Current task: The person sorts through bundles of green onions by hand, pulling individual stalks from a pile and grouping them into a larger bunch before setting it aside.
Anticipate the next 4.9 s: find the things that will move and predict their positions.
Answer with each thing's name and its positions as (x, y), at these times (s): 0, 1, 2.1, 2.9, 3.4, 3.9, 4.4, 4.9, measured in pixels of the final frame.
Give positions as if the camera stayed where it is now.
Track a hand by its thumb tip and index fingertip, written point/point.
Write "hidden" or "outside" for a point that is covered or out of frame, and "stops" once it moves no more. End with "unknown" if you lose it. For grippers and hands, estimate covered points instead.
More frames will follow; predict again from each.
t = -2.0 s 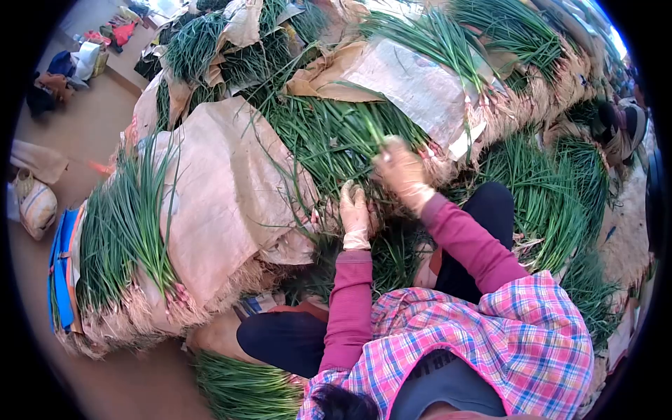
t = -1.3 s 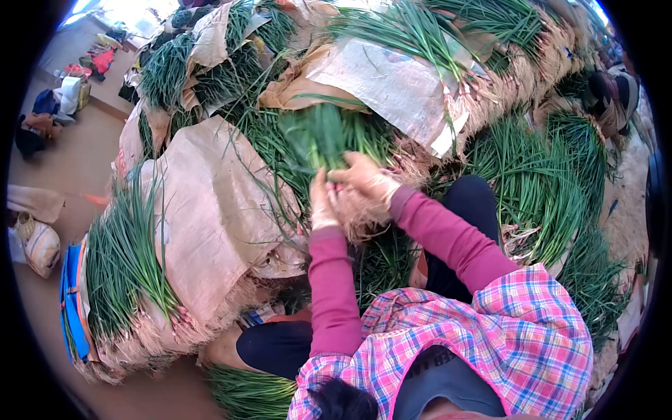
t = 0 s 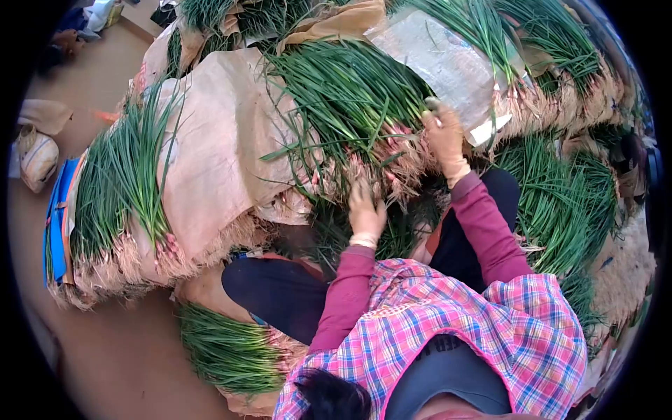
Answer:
bunch of green onions: hidden (331, 188) (345, 189) (322, 186) (324, 187) (318, 201) (294, 185) (314, 188)
thick green onion stalk: hidden hidden hidden hidden hidden hidden (342, 149) (333, 180)
left hand: (380, 201)/(363, 181) (357, 220)/(354, 209) (358, 224)/(342, 206) (343, 223)/(339, 217) (354, 225)/(346, 225) (333, 236)/(330, 226) (343, 217)/(342, 211) (356, 219)/(352, 219)
right hand: (420, 112)/(427, 99) (389, 202)/(387, 195) (358, 207)/(356, 210) (360, 228)/(361, 230) (359, 196)/(359, 196) (388, 264)/(390, 259) (375, 172)/(387, 175) (347, 199)/(354, 203)

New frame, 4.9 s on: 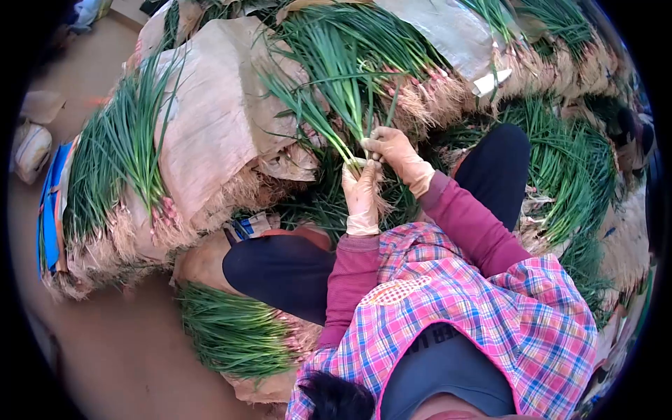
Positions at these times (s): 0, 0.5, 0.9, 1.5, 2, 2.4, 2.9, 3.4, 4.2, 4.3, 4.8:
bunch of green onions: (326, 128) (326, 132) (322, 134) (318, 136) (328, 135) (345, 122) (316, 124) (335, 114) (333, 124) (336, 127) (345, 127)
thick green onion stalk: (349, 110) (343, 106) (334, 111) (328, 112) (352, 98) (387, 82) (502, 0) (487, 5) hidden hidden hidden
left hand: (371, 158)/(367, 159) (365, 163)/(369, 153) (357, 165)/(363, 159) (346, 173)/(356, 162) (363, 168)/(362, 163) (380, 163)/(379, 161) (349, 153)/(349, 150) (374, 140)/(367, 141) (374, 159)/(367, 159) (374, 162)/(368, 161) (380, 170)/(374, 169)
right hand: (360, 140)/(367, 144) (357, 132)/(356, 139) (351, 142)/(353, 145) (357, 139)/(351, 143) (362, 155)/(365, 153) (400, 140)/(396, 144) (527, 18)/(523, 8) (387, 149)/(392, 144) (386, 144)/(387, 151) (392, 161)/(400, 158) (314, 83)/(317, 79)

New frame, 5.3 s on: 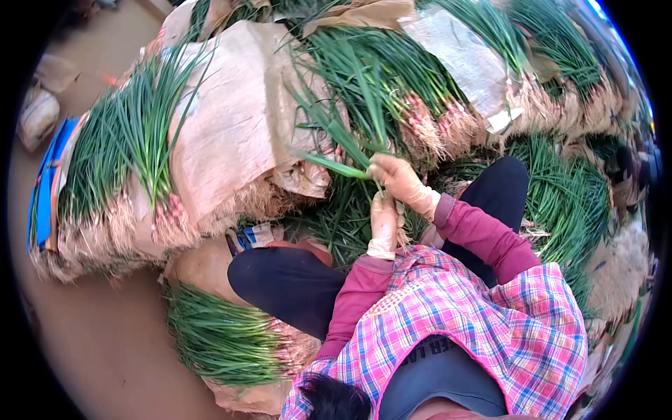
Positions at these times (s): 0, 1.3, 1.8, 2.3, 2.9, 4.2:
bunch of green onions: (357, 147) (345, 144) (355, 150) (346, 155) (345, 156) (334, 156)
left hand: (389, 188)/(395, 190) (374, 179)/(375, 172) (383, 183)/(378, 180) (365, 194)/(365, 187) (366, 195)/(374, 189) (361, 189)/(363, 175)
right hand: (372, 166)/(370, 160) (415, 115)/(413, 118) (380, 169)/(381, 174) (374, 197)/(373, 202) (371, 162)/(365, 171) (376, 165)/(386, 159)

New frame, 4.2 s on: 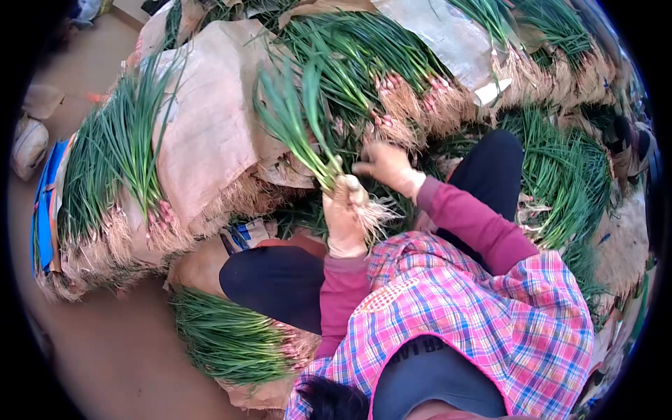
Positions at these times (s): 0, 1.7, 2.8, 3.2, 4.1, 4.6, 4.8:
bunch of green onions: (310, 145) (301, 158) (326, 150) (325, 152) (330, 143) (317, 141) (318, 142)
left hand: (341, 176)/(343, 161) (330, 194)/(335, 168) (353, 181)/(356, 173) (363, 183)/(361, 177) (371, 175)/(366, 172) (345, 184)/(348, 173) (352, 181)/(357, 172)
right hand: (360, 149)/(369, 143) (363, 173)/(364, 175) (359, 141)/(341, 140) (364, 150)/(360, 158) (368, 154)/(368, 161) (365, 146)/(353, 145) (349, 162)/(338, 162)

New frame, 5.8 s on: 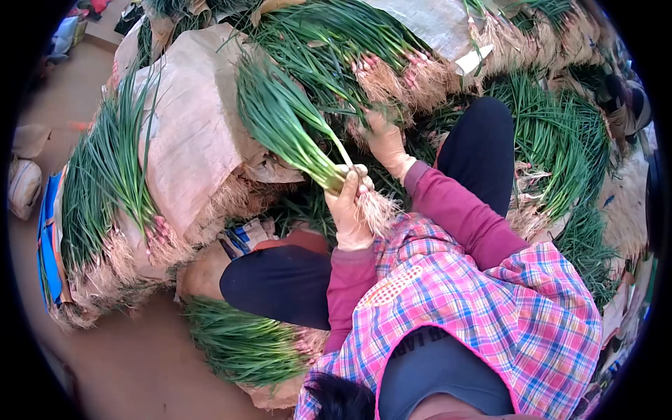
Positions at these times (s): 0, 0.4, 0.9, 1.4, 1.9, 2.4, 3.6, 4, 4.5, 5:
bunch of green onions: (302, 145) (306, 132) (292, 128) (307, 122) (283, 124) (285, 132) (316, 136) (304, 140) (293, 143) (313, 140)
left hand: (352, 168)/(349, 166) (357, 159)/(356, 156) (341, 150)/(334, 143) (355, 154)/(351, 150) (333, 161)/(331, 145) (329, 151)/(325, 136) (367, 160)/(363, 155) (351, 166)/(348, 159) (332, 171)/(331, 153) (356, 169)/(352, 163)
right hand: (358, 140)/(356, 128) (346, 134)/(347, 137) (377, 91)/(381, 90) (341, 128)/(339, 135) (369, 91)/(377, 86) (376, 98)/(386, 87) (342, 128)/(348, 122) (358, 117)/(354, 122) (357, 147)/(367, 145) (345, 136)/(344, 139)

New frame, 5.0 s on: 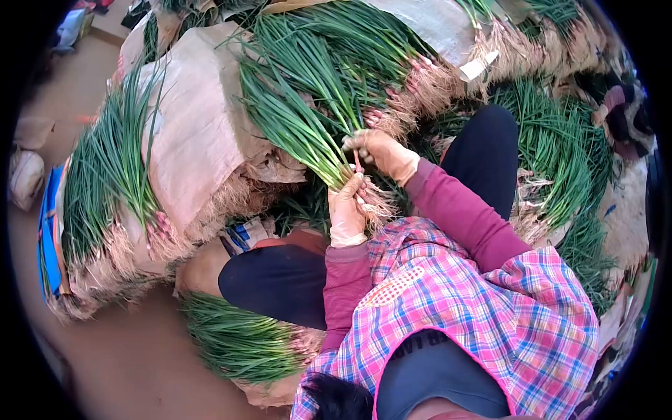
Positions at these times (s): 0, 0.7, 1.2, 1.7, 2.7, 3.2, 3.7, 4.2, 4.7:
bunch of green onions: (315, 142) (300, 143) (314, 142) (308, 145) (313, 135) (314, 139) (310, 133) (313, 135) (297, 146)
left hand: (358, 172)/(354, 166) (337, 175)/(335, 162) (355, 176)/(353, 165) (346, 178)/(345, 171) (343, 179)/(354, 175) (350, 182)/(352, 172) (358, 183)/(352, 176) (360, 183)/(361, 178) (340, 180)/(336, 162)
right hand: (348, 138)/(347, 141) (378, 162)/(386, 159) (352, 144)/(347, 152) (365, 166)/(368, 167) (336, 139)/(333, 148) (363, 155)/(364, 157) (328, 158)/(332, 152) (347, 140)/(347, 140) (362, 139)/(370, 137)

